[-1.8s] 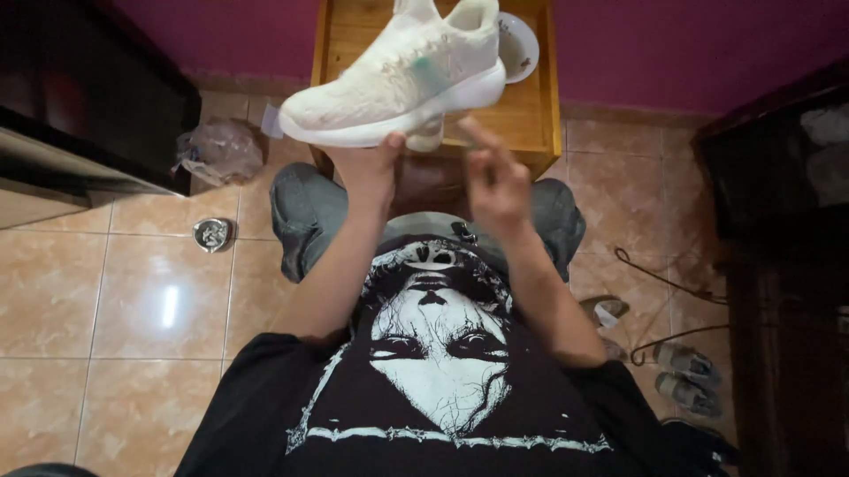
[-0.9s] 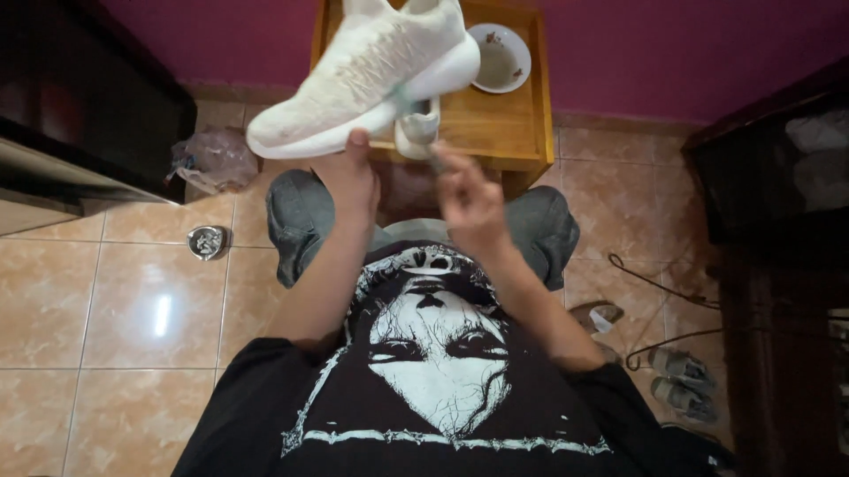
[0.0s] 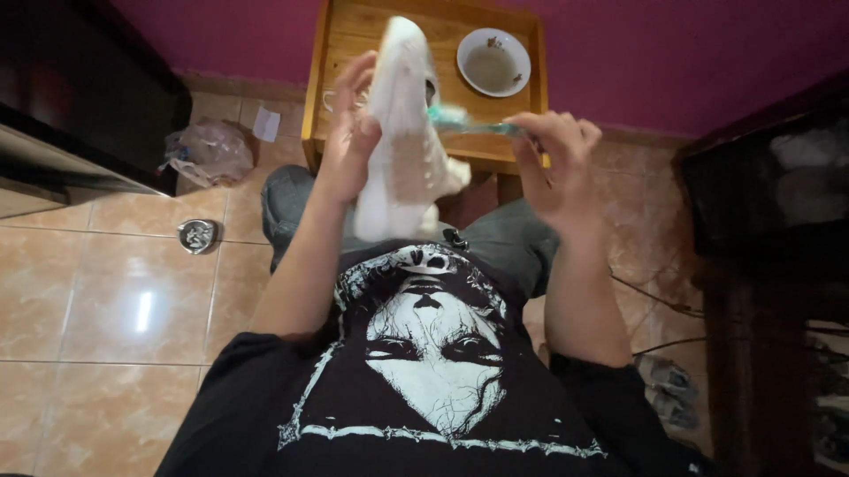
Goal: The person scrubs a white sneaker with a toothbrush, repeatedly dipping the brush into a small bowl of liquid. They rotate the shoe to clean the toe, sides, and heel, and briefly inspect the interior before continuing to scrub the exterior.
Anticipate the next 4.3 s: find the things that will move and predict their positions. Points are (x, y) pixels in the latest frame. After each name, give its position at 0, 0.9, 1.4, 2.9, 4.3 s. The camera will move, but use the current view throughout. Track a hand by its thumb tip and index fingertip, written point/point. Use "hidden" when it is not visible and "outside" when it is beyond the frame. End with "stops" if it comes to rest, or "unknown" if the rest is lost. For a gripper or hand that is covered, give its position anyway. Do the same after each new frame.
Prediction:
white knit sneaker: (402, 139) (407, 160) (404, 173) (397, 154) (401, 160)
green toothbrush: (484, 127) (477, 101) (485, 76) (468, 83) (450, 142)
left hand: (374, 125)/(374, 61) (381, 113)/(396, 69) (367, 116)/(428, 89) (365, 96)/(390, 85) (377, 105)/(387, 94)
right hand: (517, 138)/(507, 131) (522, 105)/(534, 121) (514, 81)/(524, 80) (485, 85)/(490, 87) (466, 144)/(485, 140)

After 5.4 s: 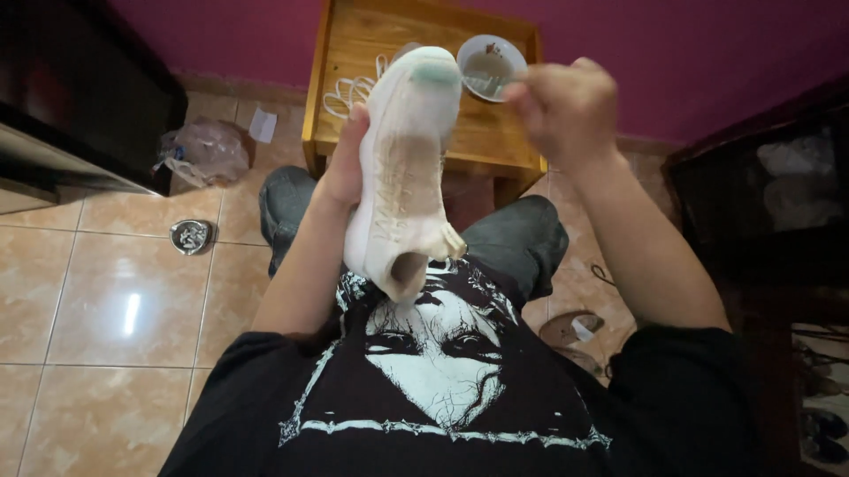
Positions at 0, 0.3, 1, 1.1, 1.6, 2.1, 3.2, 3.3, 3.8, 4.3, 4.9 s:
white knit sneaker: (406, 172) (407, 175) (407, 180) (404, 178) (407, 177) (413, 174) (385, 144) (384, 144) (397, 133) (415, 113) (419, 119)
green toothbrush: (478, 81) (479, 84) (484, 84) (456, 157) (488, 73) (460, 160) (467, 128) (466, 128) (481, 122) (504, 126) (491, 131)
left hand: (357, 104)/(429, 114) (355, 109)/(419, 98) (335, 107)/(406, 100) (331, 104)/(410, 98) (358, 117)/(417, 120) (386, 120)/(411, 100) (315, 118)/(368, 74) (315, 117)/(367, 75) (313, 113)/(356, 69) (400, 130)/(359, 76) (405, 126)/(373, 73)
right hand: (507, 92)/(520, 91) (505, 86)/(518, 98) (515, 104)/(520, 99) (481, 159)/(492, 151) (520, 93)/(524, 93) (485, 168)/(495, 164) (448, 227)/(456, 180) (445, 226)/(457, 182) (449, 224)/(464, 178) (447, 200)/(479, 169) (442, 209)/(470, 174)

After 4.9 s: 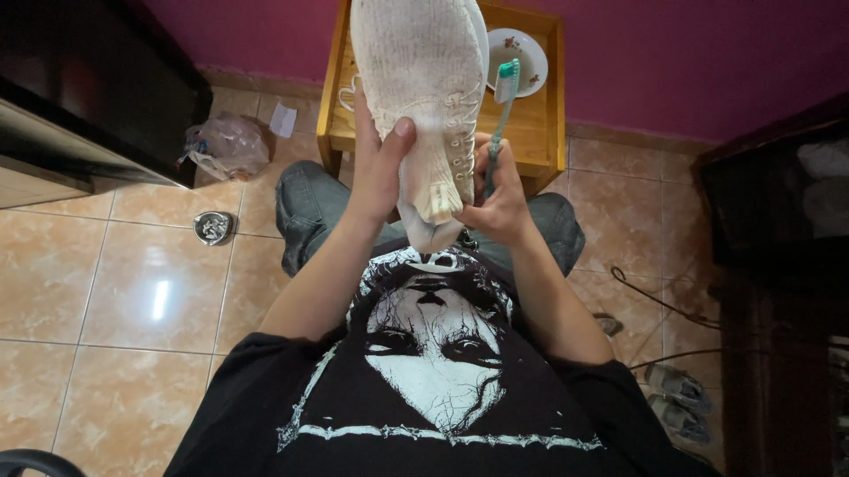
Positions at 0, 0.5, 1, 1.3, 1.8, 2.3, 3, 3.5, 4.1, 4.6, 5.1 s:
white knit sneaker: (424, 113) (417, 105) (425, 115) (423, 117) (427, 125) (430, 132) (433, 142) (429, 125) (421, 118) (437, 119) (449, 127)
green toothbrush: (500, 126) (523, 112) (527, 54) (516, 65) (536, 63) (529, 137) (554, 92) (536, 85) (514, 84) (511, 107) (513, 122)
left hand: (408, 119)/(380, 66) (407, 111)/(374, 69) (417, 116)/(365, 34) (409, 109)/(365, 29) (409, 118)/(380, 36) (403, 128)/(393, 42) (416, 122)/(427, 81) (408, 137)/(378, 37) (398, 132)/(362, 41) (425, 126)/(382, 37) (443, 130)/(395, 46)
right hand: (447, 205)/(478, 170) (472, 209)/(496, 160) (550, 65)/(552, 47) (564, 63)/(548, 65) (574, 64)/(575, 58) (574, 140)/(555, 133) (591, 112)/(582, 94) (557, 114)/(556, 91) (529, 123)/(529, 106) (518, 149)/(521, 129) (514, 149)/(525, 133)

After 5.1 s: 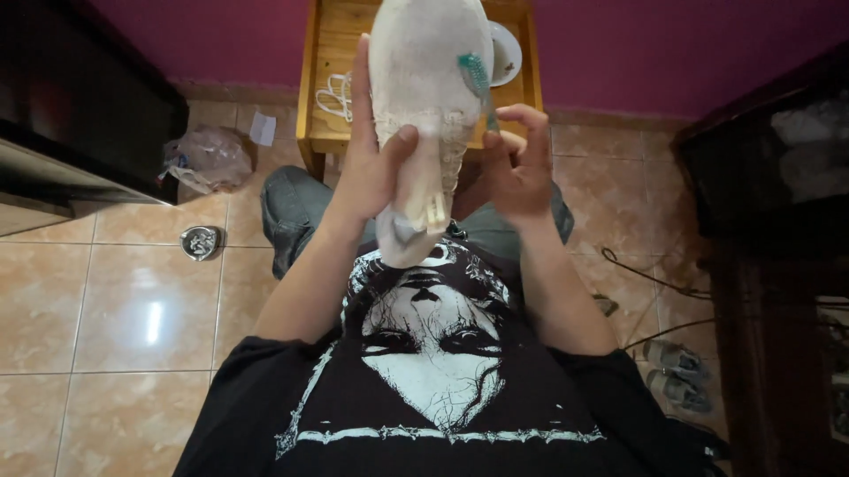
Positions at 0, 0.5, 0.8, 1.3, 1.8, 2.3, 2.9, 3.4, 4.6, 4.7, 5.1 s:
white knit sneaker: (424, 119) (424, 135) (426, 138) (426, 142) (430, 142) (429, 133) (445, 134) stops
green toothbrush: (488, 110) (508, 94) (503, 102) (463, 132) (510, 88) (507, 87) (523, 90) stops
left hand: (418, 122)/(364, 41) (414, 133)/(390, 46) (412, 142)/(395, 54) (419, 139)/(397, 56) (418, 144)/(402, 55) (414, 139)/(390, 51) (438, 140)/(395, 65) stops
right hand: (492, 137)/(501, 120) (518, 121)/(526, 104) (518, 129)/(524, 108) (489, 155)/(481, 137) (523, 120)/(530, 103) (498, 129)/(514, 108) (485, 137)/(506, 113) stops

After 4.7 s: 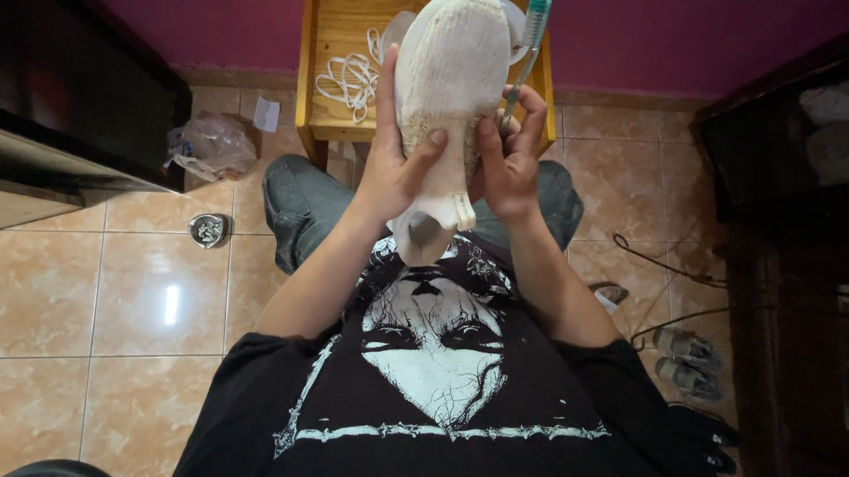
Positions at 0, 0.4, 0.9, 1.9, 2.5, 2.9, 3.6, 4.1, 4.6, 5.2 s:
white knit sneaker: (446, 122) (447, 122) (446, 122) (447, 122) (423, 119) (423, 121) (433, 129) (433, 131) (434, 133) (406, 112)
green toothbrush: (524, 69) (525, 70) (525, 68) (524, 69) (493, 94) (480, 123) (480, 117) (483, 104) (458, 121) (482, 100)
left hand: (443, 131)/(390, 50) (443, 131)/(391, 51) (444, 132)/(392, 51) (445, 134)/(392, 51) (413, 109)/(375, 37) (410, 111)/(375, 44) (425, 123)/(394, 52) (428, 123)/(395, 54) (428, 132)/(396, 52) (422, 113)/(364, 35)
right hand: (487, 122)/(507, 94) (487, 121)/(507, 95) (487, 120)/(508, 95) (486, 123)/(507, 96) (507, 117)/(503, 117) (494, 142)/(490, 137) (501, 134)/(498, 127) (516, 142)/(498, 128) (474, 145)/(475, 134) (498, 135)/(496, 122)

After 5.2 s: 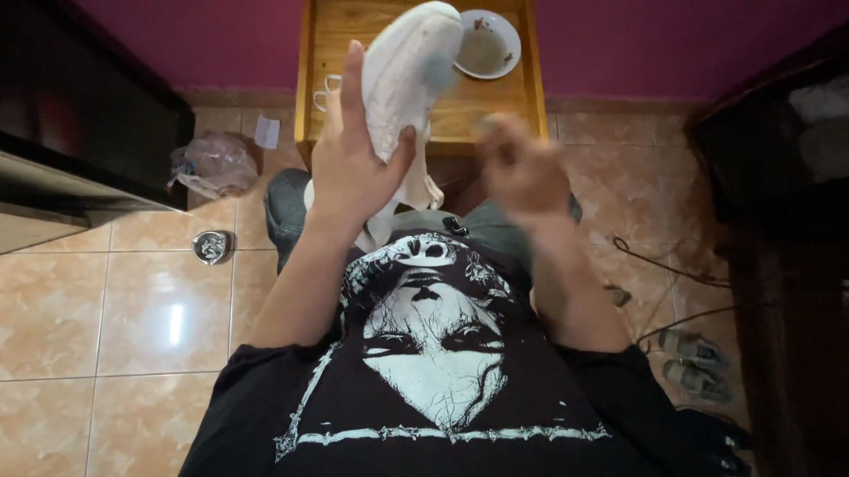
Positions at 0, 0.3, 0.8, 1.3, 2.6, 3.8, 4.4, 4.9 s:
white knit sneaker: (397, 122) (402, 124) (401, 123) (409, 127) (418, 135) (421, 136) (411, 130) (406, 129)
green toothbrush: (471, 109) (490, 84) (432, 132) (500, 85) (486, 108) (494, 101) (488, 116) (492, 113)
left hand: (412, 123)/(355, 51) (422, 135)/(371, 57) (418, 128)/(369, 57) (424, 137)/(382, 65) (409, 129)/(375, 60) (415, 130)/(381, 58) (391, 121)/(367, 54) (384, 115)/(366, 55)
right hand: (489, 142)/(485, 130) (500, 118)/(500, 116) (453, 158)/(451, 148) (506, 113)/(508, 115) (498, 131)/(498, 132) (506, 126)/(505, 131) (517, 137)/(504, 134) (521, 145)/(504, 140)

